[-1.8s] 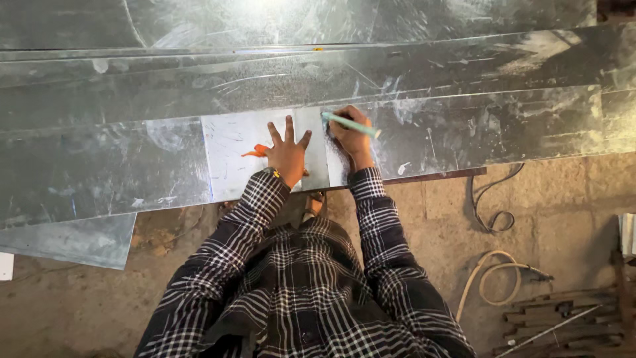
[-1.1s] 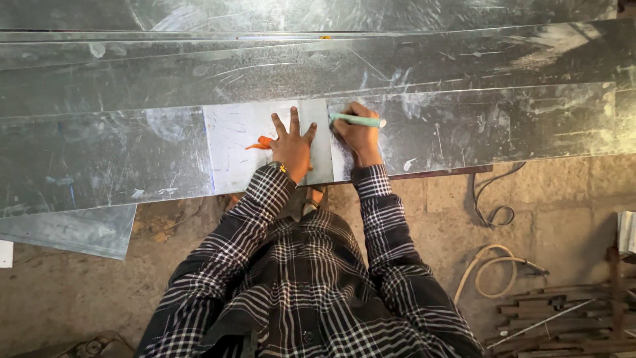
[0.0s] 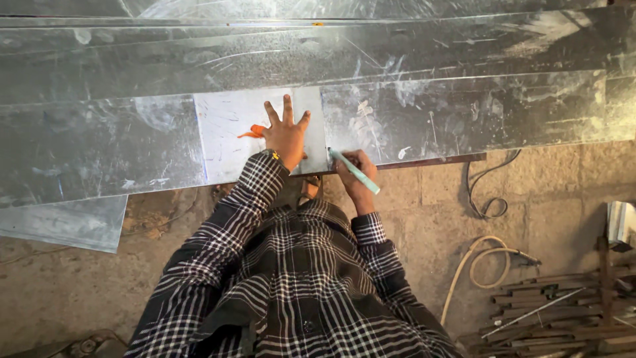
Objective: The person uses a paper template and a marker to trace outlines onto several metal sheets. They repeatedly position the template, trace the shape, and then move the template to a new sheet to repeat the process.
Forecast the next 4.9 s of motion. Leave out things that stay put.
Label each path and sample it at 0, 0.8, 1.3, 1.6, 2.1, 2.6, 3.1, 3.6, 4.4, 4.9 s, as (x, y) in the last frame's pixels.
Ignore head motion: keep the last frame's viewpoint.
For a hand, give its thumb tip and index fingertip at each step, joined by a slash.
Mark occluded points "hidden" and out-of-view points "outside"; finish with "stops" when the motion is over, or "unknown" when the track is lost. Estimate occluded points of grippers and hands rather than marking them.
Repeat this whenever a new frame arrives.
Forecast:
mint green marker: (355, 171) (358, 171) (358, 166) (366, 170) (287, 220) outside outside outside outside outside
left hand: (300, 150)/(309, 112) (302, 156)/(308, 112) (305, 153)/(310, 111) (307, 157)/(310, 110) (266, 224)/(263, 214) outside outside outside outside outside
right hand: (340, 160)/(344, 156) (340, 161)/(342, 156) (341, 159)/(344, 158) (345, 162)/(348, 163) (265, 212)/(264, 194) outside outside outside outside outside

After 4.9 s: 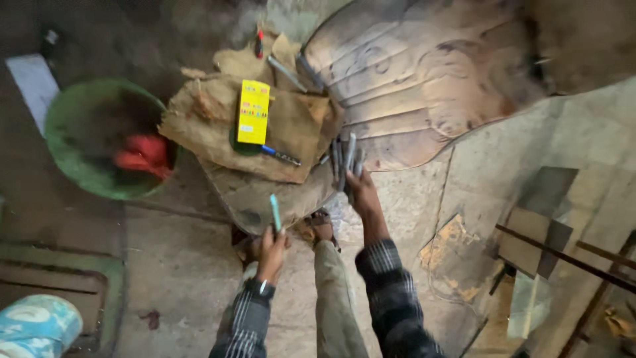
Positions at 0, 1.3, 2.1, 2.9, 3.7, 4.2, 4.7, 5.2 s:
mint green marker: (275, 215) (216, 247) (383, 336) hidden hidden hidden hidden hidden
grey marker: (338, 159) (389, 263) (428, 330) outside outside outside outside outside
grey marker: (350, 155) (399, 275) (440, 342) outside outside outside outside outside
grey marker: (358, 164) (408, 250) (447, 312) outside outside outside outside outside
left hand: (284, 230)/(285, 232) (202, 251)/(198, 242) outside/(360, 347) (485, 292)/(483, 291) outside outside outside outside
right hand: (349, 173)/(348, 163) (359, 276)/(366, 261) (396, 338)/(402, 316) outside outside outside outside outside

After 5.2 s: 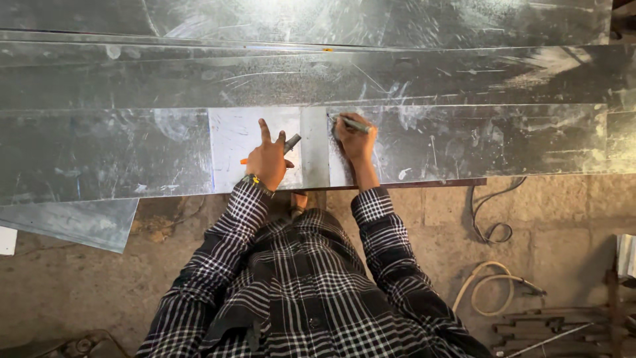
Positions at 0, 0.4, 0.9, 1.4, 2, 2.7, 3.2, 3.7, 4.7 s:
grey marker: (287, 147) (287, 146) (287, 146) (288, 146) (261, 150) (227, 189) (165, 215) outside (38, 281)
grey marker: (354, 123) (364, 140) (354, 177) (352, 178) (363, 176) (291, 245) (252, 225) hidden hidden
grey marker: (292, 142) (293, 141) (293, 142) (293, 140) (269, 145) (235, 182) (170, 208) outside hidden
left hand: (291, 165)/(282, 132) (292, 164)/(282, 131) (293, 165)/(283, 132) (293, 165)/(283, 133) (281, 145)/(281, 143) (238, 174)/(249, 187) (175, 206)/(188, 210) outside (39, 263)/(49, 250)
right hand: (339, 120)/(340, 115) (349, 135)/(352, 132) (340, 172)/(342, 167) (340, 176)/(342, 169) (349, 174)/(352, 165) (276, 234)/(280, 229) (246, 231)/(244, 218) (157, 324)/(141, 321) (103, 272)/(94, 263)

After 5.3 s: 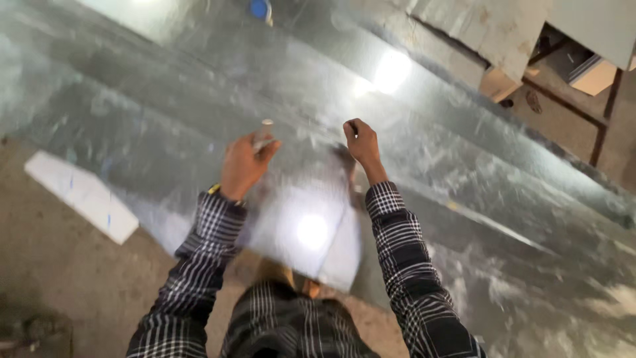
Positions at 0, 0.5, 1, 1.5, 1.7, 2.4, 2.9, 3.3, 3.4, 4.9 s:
grey marker: (262, 138) (259, 45) outside outside outside (281, 40) (339, 196) (360, 314) (362, 324) outside
grey marker: hidden hidden hidden outside (290, 9) (372, 38) (363, 211) (358, 340) (359, 346) outside
black marker: hidden hidden hidden (298, 11) (297, 21) (382, 48) (378, 216) (438, 352) outside outside
long galvanized metal sheet: (318, 89) (293, 96) (286, 11) (291, 33) (292, 37) (380, 170) stops
left hand: (275, 143)/(266, 139) (297, 60)/(295, 46) (298, 16)/(303, 9) (290, 23)/(302, 14) (291, 22)/(303, 13) (297, 58)/(292, 56) (360, 180)/(359, 183) (373, 284)/(370, 286) (376, 293)/(373, 292) (318, 337)/(336, 318)
right hand: (346, 125)/(348, 125) (334, 76)/(341, 86) (320, 66)/(298, 54) (301, 48)/(293, 40) (303, 56)/(293, 47) (377, 74)/(386, 57) (374, 212)/(370, 198) (440, 310)/(423, 306) (434, 316)/(420, 309) outside

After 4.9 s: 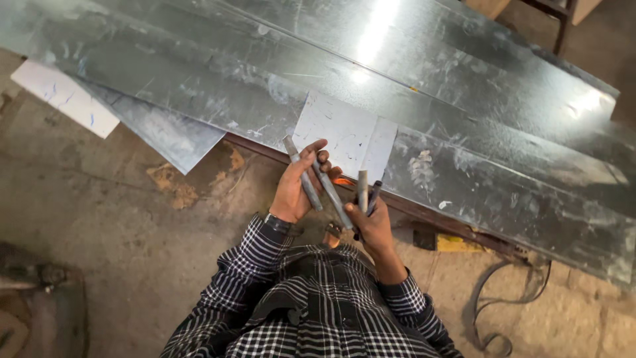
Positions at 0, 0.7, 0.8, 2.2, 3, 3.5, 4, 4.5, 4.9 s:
grey marker: (303, 174) (305, 94) (309, 71) (331, 38) (325, 41) stops
grey marker: (332, 194) (326, 117) (337, 87) (355, 85) (363, 62) stops
grey marker: (363, 194) (378, 88) (381, 68) (386, 79) (347, 121) (393, 164) (388, 153) (384, 156) (379, 179)
black marker: (371, 204) (367, 95) (372, 82) (338, 31) stops
left hand: (311, 155)/(325, 143) (316, 82)/(315, 72) (322, 58)/(318, 50) (347, 41)/(353, 41) (340, 104)/(346, 104) (315, 96)/(324, 91) (323, 170)/(332, 137) stops
right hand: (349, 204)/(354, 200) (365, 100)/(372, 92) (368, 80)/(374, 74) (381, 77)/(376, 85) (351, 132)/(348, 131) (405, 162)/(387, 152) (378, 148)/(379, 145) (372, 155)/(375, 152) (371, 179)/(371, 173)

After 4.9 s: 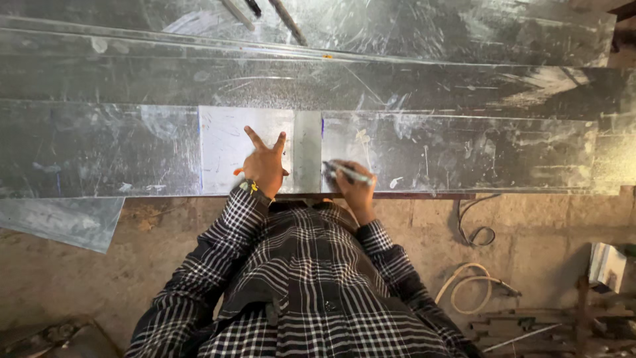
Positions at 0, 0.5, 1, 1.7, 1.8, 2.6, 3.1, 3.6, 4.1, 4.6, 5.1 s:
pale rectangular template: (260, 151) (260, 151) (260, 151) (260, 151) (260, 151) (260, 151) (260, 151) (227, 147) (327, 147) (328, 137) (330, 128)
grey marker: (288, 21) (288, 21) (288, 21) (288, 21) (288, 21) (288, 41) (279, 146) (369, 151) (391, 163) (395, 160) (395, 157)
grey marker: (348, 172) (343, 188) (345, 173) (301, 156) (286, 139) outside (114, 1) (114, 1) (114, 1) hidden hidden
left hand: (286, 172)/(283, 133) (285, 167)/(285, 130) (273, 116)/(287, 110) (259, 110)/(274, 97) (246, 102)/(262, 90) outside (103, 41)/(121, 53) (229, 159)/(218, 133) (299, 192)/(290, 154) (270, 183)/(275, 148) (272, 169)/(274, 133)
right hand: (340, 171)/(338, 163) (334, 184)/(334, 175) (343, 174)/(341, 165) (297, 156)/(295, 144) (281, 139)/(274, 127) (284, 36)/(287, 26) (292, 153)/(283, 150) (350, 173)/(358, 149) (377, 178)/(378, 153) (379, 174)/(386, 144) (373, 170)/(386, 140)

